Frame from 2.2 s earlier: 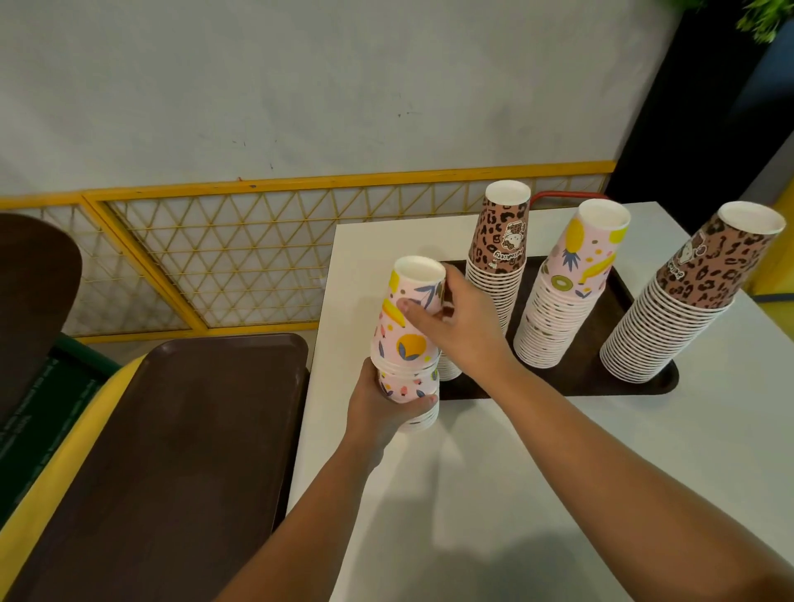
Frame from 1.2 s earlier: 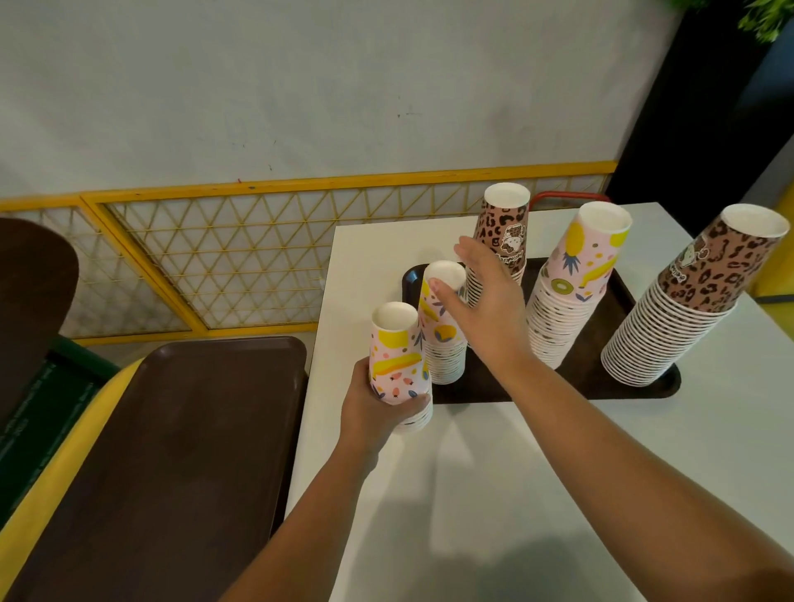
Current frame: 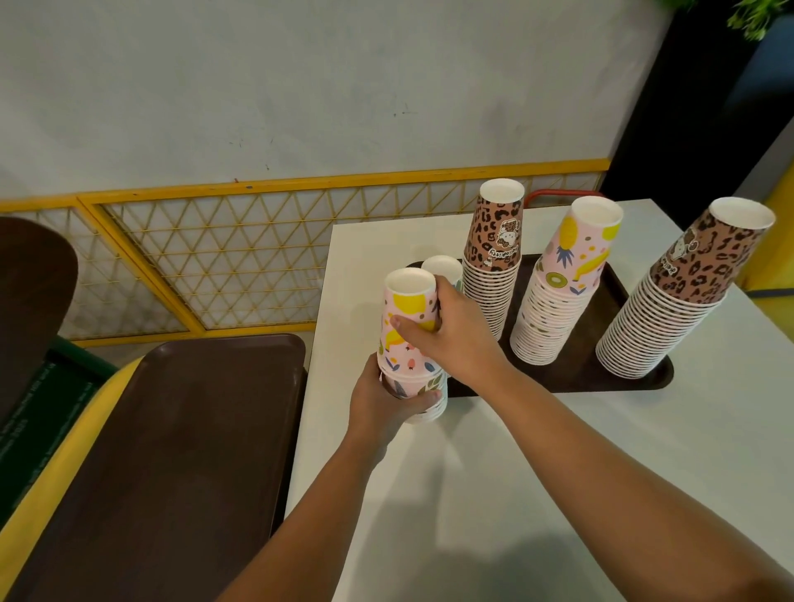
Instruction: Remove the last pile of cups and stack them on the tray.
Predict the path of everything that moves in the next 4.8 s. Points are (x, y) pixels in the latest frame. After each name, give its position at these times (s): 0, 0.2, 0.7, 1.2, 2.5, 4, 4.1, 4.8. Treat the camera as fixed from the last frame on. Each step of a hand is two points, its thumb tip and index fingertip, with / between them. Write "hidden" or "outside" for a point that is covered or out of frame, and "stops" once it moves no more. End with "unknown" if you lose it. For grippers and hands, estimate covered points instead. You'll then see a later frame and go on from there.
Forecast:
short pile of pink fruit-print cups: (411, 366) (411, 378) (399, 357) (402, 352) (402, 353) (417, 358) (414, 347) (408, 341)
left hand: (443, 401)/(408, 354) (441, 402)/(407, 357) (426, 394)/(391, 356) (432, 386)/(400, 349) (428, 394)/(395, 354) (436, 398)/(410, 357) (435, 396)/(404, 355) (436, 387)/(406, 349)
right hand: (390, 317)/(410, 282) (398, 293)/(415, 265) (439, 231)/(471, 198) (385, 337)/(409, 280) (437, 249)/(467, 211) (427, 241)/(445, 215) (450, 189)/(482, 156) (390, 320)/(420, 261)

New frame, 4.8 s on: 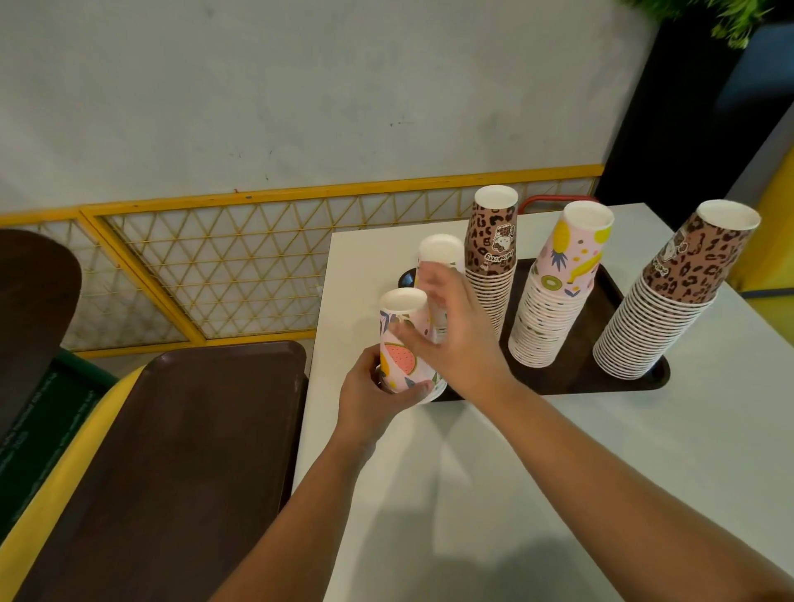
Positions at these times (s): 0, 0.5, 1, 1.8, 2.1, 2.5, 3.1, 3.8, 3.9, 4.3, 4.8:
short pile of pink fruit-print cups: (407, 345) (414, 354) (410, 346) (429, 208) (438, 264) hidden hidden hidden hidden hidden hidden
pink cup stack with orange and blue leaf print: (442, 298) (442, 298) (442, 298) (442, 298) (443, 284) (446, 283) (497, 275) (537, 268) (541, 266) (549, 267) (563, 263)
pink cup stack with pineapple print: (560, 284) (560, 284) (560, 284) (560, 284) (560, 284) (562, 278) (583, 268) (579, 248) (581, 247) (593, 224) (593, 224)
left hand: (435, 389)/(405, 353) (444, 396)/(412, 345) (437, 400)/(410, 353) (460, 256)/(426, 224) (458, 308)/(422, 248) (469, 316)/(433, 271) (519, 306)/(472, 265) (558, 294)/(507, 259) (560, 292)/(511, 256) (566, 291)/(514, 256) (578, 282)/(524, 247)
right hand: (389, 324)/(418, 266) (399, 314)/(418, 279) (430, 179)/(474, 142) (452, 211)/(470, 185) (505, 268)/(536, 243) (520, 290)/(600, 249) (551, 283)/(608, 242) (552, 252)/(595, 221) (552, 251)/(596, 221) (634, 243)/(695, 204) (632, 291)/(694, 262)

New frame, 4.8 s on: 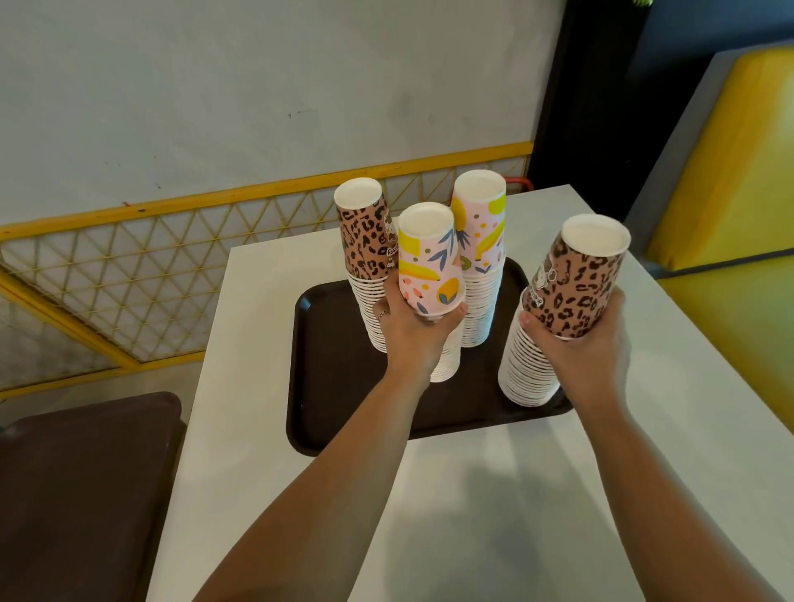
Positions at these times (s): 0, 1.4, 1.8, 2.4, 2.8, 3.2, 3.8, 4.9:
pink cup stack with orange and blue leaf print: (432, 294) (444, 277) (496, 295) (489, 294) stops
leopard-print cup stack: (370, 263) (370, 263) (370, 263) (370, 263) (343, 263) (312, 283) (293, 242) (306, 243)
leopard-print cup stack: (562, 313) (389, 335) (398, 331) (419, 329) (424, 329) (415, 308) (391, 234) (366, 232)
left hand: (464, 307)/(405, 267) (404, 382)/(361, 319) (411, 378)/(372, 315) (388, 316)/(345, 259) (376, 310)/(341, 262) (351, 338)/(314, 288) (337, 290)/(295, 249) (467, 364)/(403, 306)
right hand: (517, 319)/(584, 278) (395, 330)/(457, 287) (447, 337)/(515, 306) (372, 405)/(426, 348) (377, 390)/(426, 339) (365, 367)/(415, 316) (353, 294)/(395, 257) (519, 218)/(550, 187)

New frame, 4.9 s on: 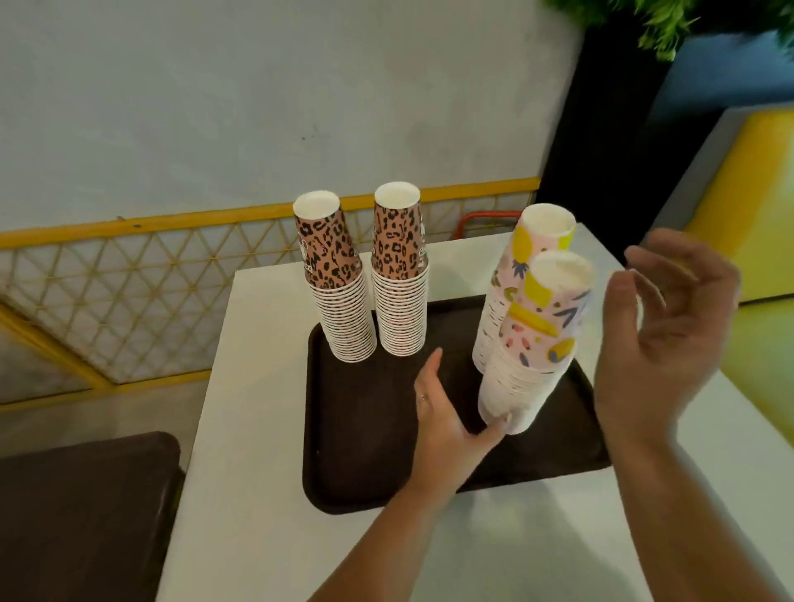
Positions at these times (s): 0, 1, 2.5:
pink cup stack with orange and blue leaf print: (535, 341) (494, 330) (468, 252)
pink cup stack with pineapple print: (519, 279) (519, 264) (540, 242)
left hand: (521, 417)/(441, 347) (531, 387)/(482, 351) (500, 313)/(442, 294)
right hand: (614, 272)/(661, 244) (498, 355)/(502, 304) (505, 317)/(534, 279)

